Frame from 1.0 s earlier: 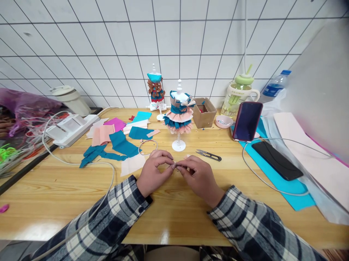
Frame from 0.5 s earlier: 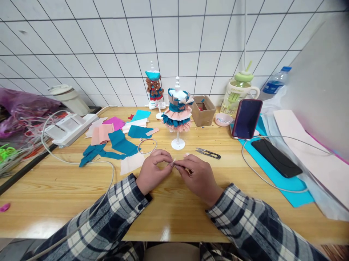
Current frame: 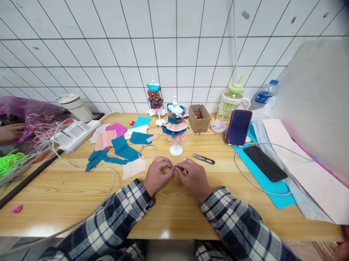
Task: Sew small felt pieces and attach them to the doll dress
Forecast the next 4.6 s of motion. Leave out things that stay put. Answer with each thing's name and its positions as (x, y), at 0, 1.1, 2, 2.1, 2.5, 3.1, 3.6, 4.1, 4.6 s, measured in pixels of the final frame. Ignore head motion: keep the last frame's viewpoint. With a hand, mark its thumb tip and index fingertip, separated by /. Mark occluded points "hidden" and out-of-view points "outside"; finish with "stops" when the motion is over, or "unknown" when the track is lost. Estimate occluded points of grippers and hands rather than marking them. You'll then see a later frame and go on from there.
right hand: (178, 169)/(175, 168) (178, 171)/(175, 171) (178, 172)/(176, 171) (178, 172)/(177, 173) (184, 164)/(187, 167) (202, 108)/(199, 108) (203, 114)/(201, 112) (203, 136)/(202, 132) (179, 164)/(177, 163)

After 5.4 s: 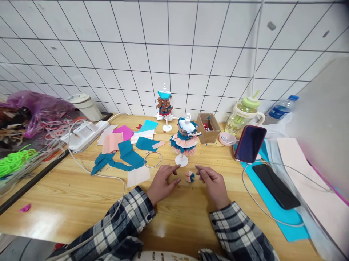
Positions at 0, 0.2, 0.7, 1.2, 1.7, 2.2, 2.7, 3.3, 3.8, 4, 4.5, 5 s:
pleated peach and teal bow piece: (190, 177) (190, 177) (188, 182) (187, 184) (184, 186) (182, 183) (181, 184) (178, 183) (176, 184) (176, 185) (175, 187) (177, 189)
left hand: (180, 180)/(182, 168) (180, 179)/(182, 173) (181, 181)/(182, 175) (180, 183)/(182, 174) (184, 184)/(180, 179) (184, 187)/(182, 179) (180, 181)/(180, 181) (179, 179)/(179, 181) (178, 178)/(178, 182) (178, 178)/(177, 182) (176, 178)/(174, 185) (178, 182)/(176, 187)
right hand: (200, 173)/(196, 168) (199, 174)/(202, 156) (193, 176)/(204, 155) (191, 178)/(198, 158) (189, 179)/(194, 160) (190, 179)/(198, 160) (187, 181)/(193, 164) (184, 183)/(181, 180) (184, 186)/(177, 180) (184, 186)/(178, 180) (185, 186)/(176, 180) (183, 190)/(177, 185)

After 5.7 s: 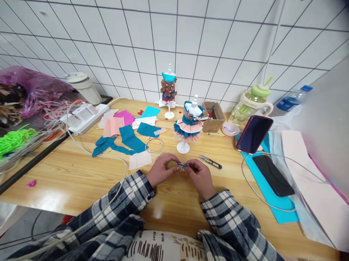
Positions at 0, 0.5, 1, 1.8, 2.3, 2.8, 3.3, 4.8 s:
mini mannequin with teal and peach ruffled dress: (189, 123) (189, 123) (189, 123) (189, 123) (193, 126) (198, 134) (195, 135) (193, 134)
pleated peach and teal bow piece: (182, 166) (181, 170) (181, 169) (182, 165) (198, 131) (204, 131) (209, 127) (193, 131)
left hand: (180, 168)/(179, 163) (180, 168)/(178, 170) (181, 170)/(179, 170) (180, 167)/(179, 167) (190, 141)/(191, 148) (196, 156)/(194, 165) (194, 155)/(193, 163) (195, 158)/(195, 166)
right hand: (185, 167)/(184, 165) (184, 169)/(183, 164) (184, 168)/(184, 165) (185, 165)/(185, 163) (203, 135)/(203, 132) (214, 130)/(211, 129) (212, 130)/(207, 132) (228, 139)/(216, 128)

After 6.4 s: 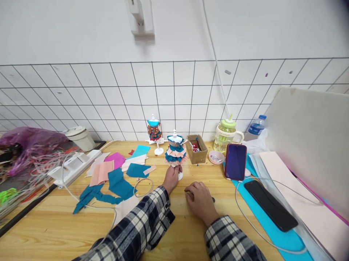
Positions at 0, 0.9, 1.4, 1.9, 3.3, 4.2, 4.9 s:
black thread snips: (213, 199) (213, 199) (213, 199) (213, 199) (182, 210) (183, 197) (173, 208)
small peach felt rectangle: (150, 170) (150, 170) (150, 170) (150, 170) (173, 204) (173, 197) (166, 189)
left hand: (178, 164)/(182, 172) (146, 185)/(148, 185) (152, 190)/(151, 186) (150, 187)/(151, 184) (163, 214)/(172, 213) (173, 203)/(173, 204) (167, 197)/(166, 195)

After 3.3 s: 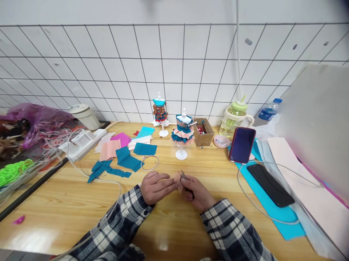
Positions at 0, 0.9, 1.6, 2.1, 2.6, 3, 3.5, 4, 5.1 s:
black thread snips: (187, 184) (187, 175) (177, 183) (178, 184) (178, 183) stops
small peach felt rectangle: (178, 179) (178, 173) (171, 167) (172, 167) (172, 167) (171, 169) (171, 172) stops
left hand: (170, 186)/(178, 186) (178, 178)/(179, 179) (173, 173)/(172, 171) (174, 174)/(173, 172) stops
right hand: (182, 178)/(180, 181) (187, 174)/(182, 172) (178, 183)/(176, 189) (179, 182)/(177, 189) stops

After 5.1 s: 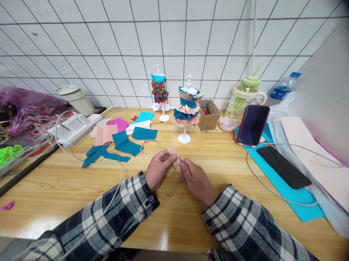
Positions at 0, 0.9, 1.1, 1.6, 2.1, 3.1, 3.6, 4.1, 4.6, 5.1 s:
black thread snips: (181, 162) (182, 173) (183, 173) (183, 174) (184, 174) (198, 152) (200, 151) (201, 150) (200, 154) (200, 153)
small peach felt rectangle: (174, 156) (170, 153) (170, 152) (171, 152) (171, 152) (176, 156) (179, 164) (182, 170) stops
left hand: (177, 157)/(177, 155) (174, 153)/(173, 153) (174, 153)/(173, 152) (175, 154)/(175, 153) (175, 154)/(174, 152) (180, 159)/(179, 157) (157, 146)/(157, 151) (177, 162)/(180, 156) (127, 150)/(127, 147) (127, 154)/(128, 150)
right hand: (181, 164)/(182, 172) (181, 163)/(180, 174) (181, 162)/(180, 173) (180, 163)/(181, 174) (181, 163)/(180, 173) (197, 156)/(195, 147) (196, 150)/(193, 158) (205, 155)/(200, 145) (204, 157)/(199, 148) (204, 157)/(198, 148)

